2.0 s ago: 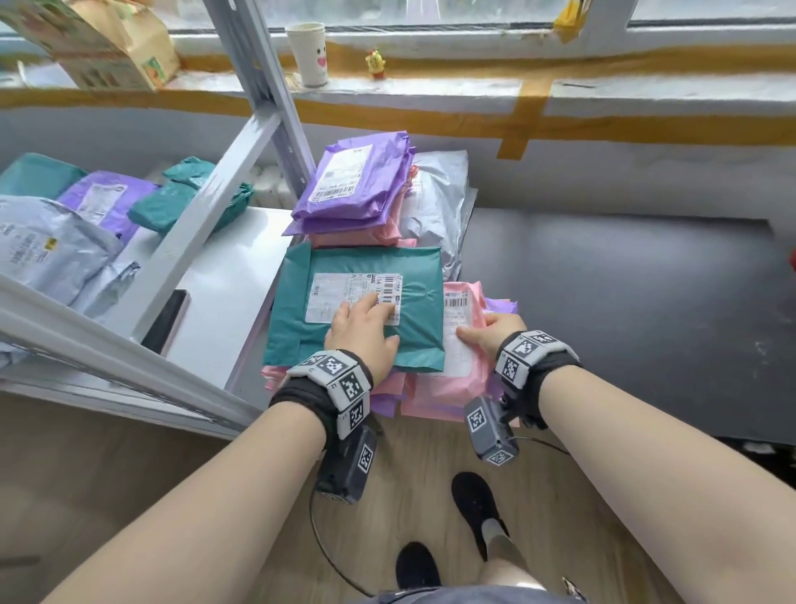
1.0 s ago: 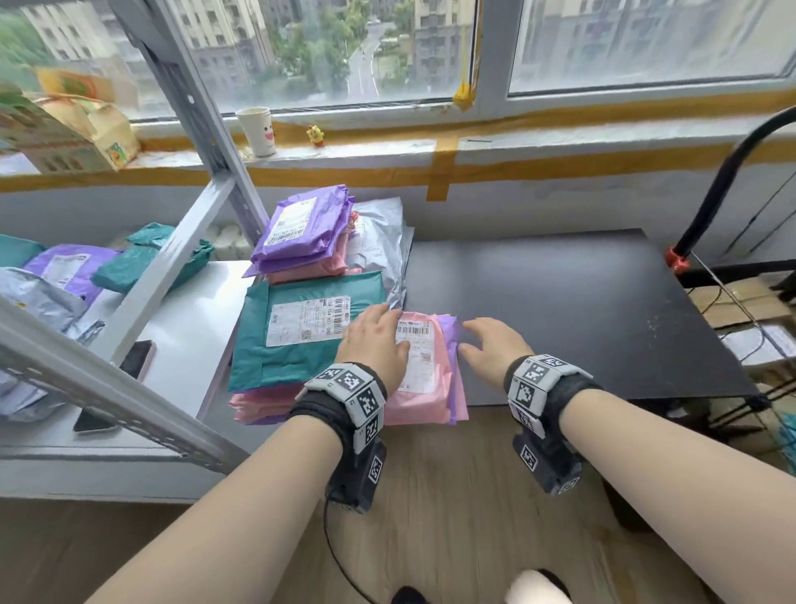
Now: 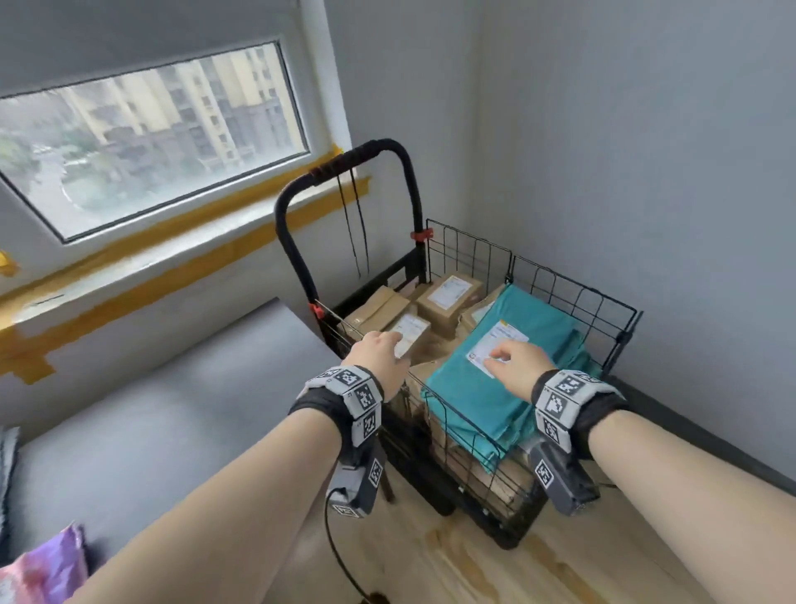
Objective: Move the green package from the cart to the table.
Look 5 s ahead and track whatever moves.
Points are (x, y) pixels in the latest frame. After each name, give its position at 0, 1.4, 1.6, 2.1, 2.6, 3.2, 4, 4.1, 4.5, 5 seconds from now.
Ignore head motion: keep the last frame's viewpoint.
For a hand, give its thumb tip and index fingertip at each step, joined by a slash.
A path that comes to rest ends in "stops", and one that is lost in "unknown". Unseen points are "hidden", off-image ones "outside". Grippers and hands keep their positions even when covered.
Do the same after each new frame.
long green mailer bag: (500, 367) (487, 339) (472, 329) (453, 314) (443, 260) (261, 298) outside outside hidden hidden
long green mailer bag: hidden (529, 359) (517, 359) (502, 347) (518, 283) (354, 257) (56, 469) (53, 469) (12, 461) (38, 467)
left hand: (405, 354)/(400, 331) (469, 325)/(464, 321) (451, 319)/(449, 313) (427, 316)/(425, 310) (418, 267)/(413, 267) (231, 318)/(216, 322) outside outside outside outside
right hand: (485, 359)/(489, 356) (529, 375)/(536, 377) (517, 362)/(530, 382) (503, 351)/(513, 368) (532, 287)/(537, 287) (383, 241)/(379, 240) (117, 416)/(106, 422) (101, 414)/(91, 421) (63, 410)/(62, 416) (89, 437)/(102, 431)

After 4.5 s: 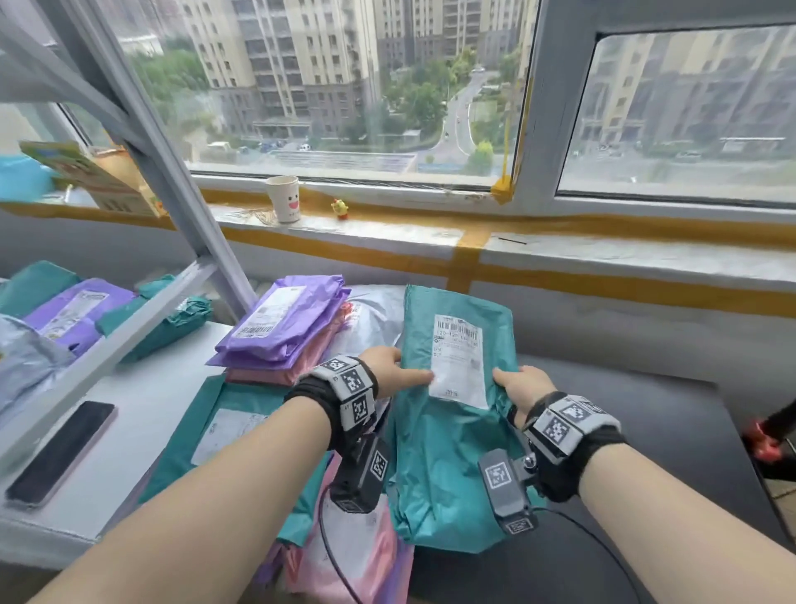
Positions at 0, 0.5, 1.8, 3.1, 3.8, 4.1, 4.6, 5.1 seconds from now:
long green mailer bag: (456, 411) (436, 388) (435, 385) (554, 503) stops
left hand: (433, 367)/(413, 372) (411, 367)/(393, 350) (427, 388)/(417, 376) outside outside outside outside outside
right hand: (486, 372)/(485, 379) (462, 385)/(468, 383) (465, 397)/(479, 400) outside outside outside outside outside

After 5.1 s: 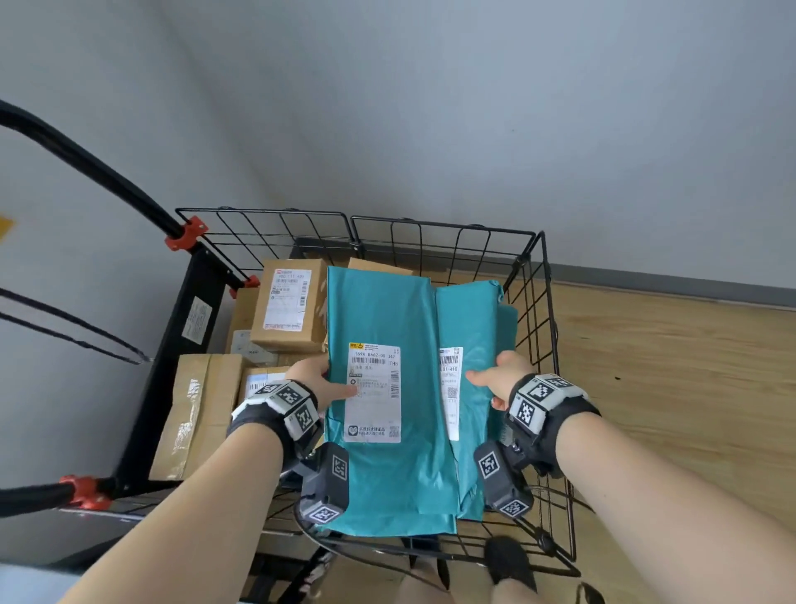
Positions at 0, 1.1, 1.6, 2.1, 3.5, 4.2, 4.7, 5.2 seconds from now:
long green mailer bag: (388, 399) outside hidden hidden hidden hidden hidden hidden
long green mailer bag: (468, 392) (215, 593) outside outside outside outside stops
right hand: (463, 373)/(480, 374) outside/(192, 546) outside outside outside outside unknown

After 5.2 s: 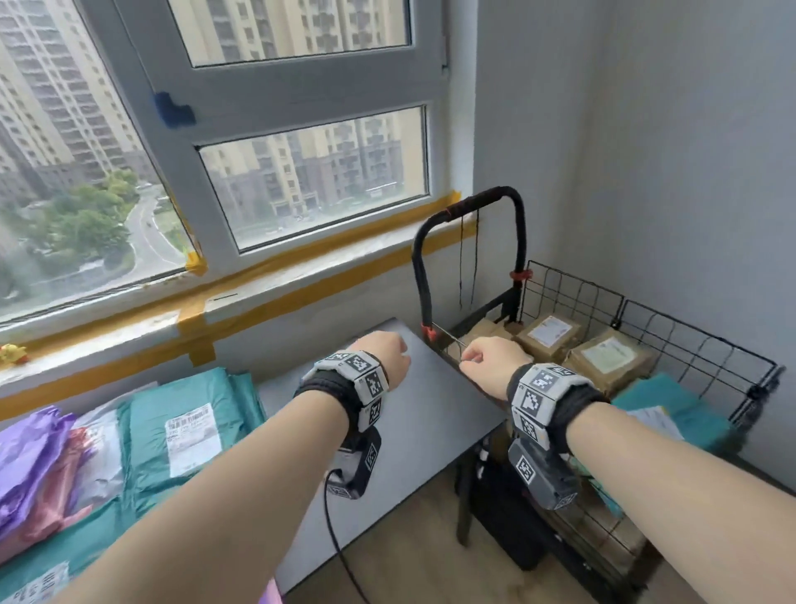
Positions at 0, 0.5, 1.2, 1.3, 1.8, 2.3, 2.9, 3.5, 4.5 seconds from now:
long green mailer bag: (659, 426) (659, 426) (659, 426) (659, 426) (643, 431) (654, 388) (618, 304) (365, 370) (147, 405)
left hand: (404, 351)/(402, 344) (612, 353)/(597, 352) (628, 365)/(617, 373) (626, 376)/(617, 382) (626, 406)/(617, 402) (635, 371)/(618, 367) (563, 305)/(548, 301) (312, 372)/(303, 375) (139, 432)/(123, 448)
right hand: (463, 358)/(461, 356) (734, 384)/(706, 383) (688, 406)/(687, 417) (675, 415)/(688, 418) (671, 434)/(689, 452) (677, 399)/(686, 407) (620, 305)/(623, 304) (376, 348)/(375, 339) (192, 414)/(211, 402)

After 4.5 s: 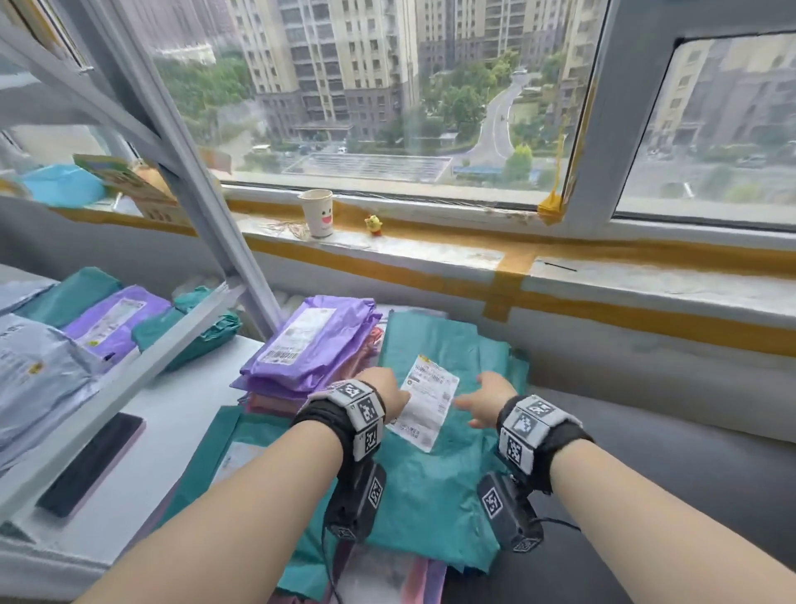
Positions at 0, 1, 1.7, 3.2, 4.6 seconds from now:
short green mailer bag: (243, 471) (288, 481) (279, 487) (414, 367) (411, 368)
long green mailer bag: (425, 430) (340, 514) stops
left hand: (405, 388)/(388, 385) (303, 445)/(296, 428) (287, 482)/(286, 466) (338, 434)/(328, 415) (653, 571)/(647, 513)
right hand: (453, 400)/(474, 391) (432, 438)/(446, 410) (327, 487)/(353, 464) (424, 413)/(436, 390) outside

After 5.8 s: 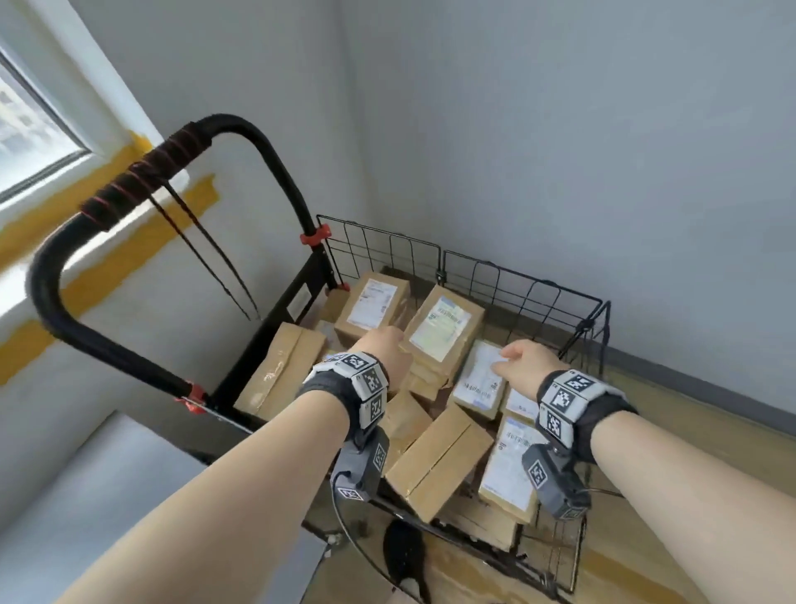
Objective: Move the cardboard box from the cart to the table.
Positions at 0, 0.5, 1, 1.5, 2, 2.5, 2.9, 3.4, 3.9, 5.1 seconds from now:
small cardboard box: (440, 330) (440, 326) (435, 314) (360, 297) (25, 535) outside outside outside outside outside
left hand: (407, 352)/(403, 339) (408, 339)/(403, 337) (406, 330)/(399, 323) (347, 341)/(342, 335) (30, 600)/(50, 587) outside outside outside outside outside
right hand: (493, 363)/(499, 354) (430, 358)/(445, 354) (426, 344)/(438, 339) (381, 323)/(392, 296) (94, 521)/(103, 477) outside outside outside outside (43, 555)/(75, 488)

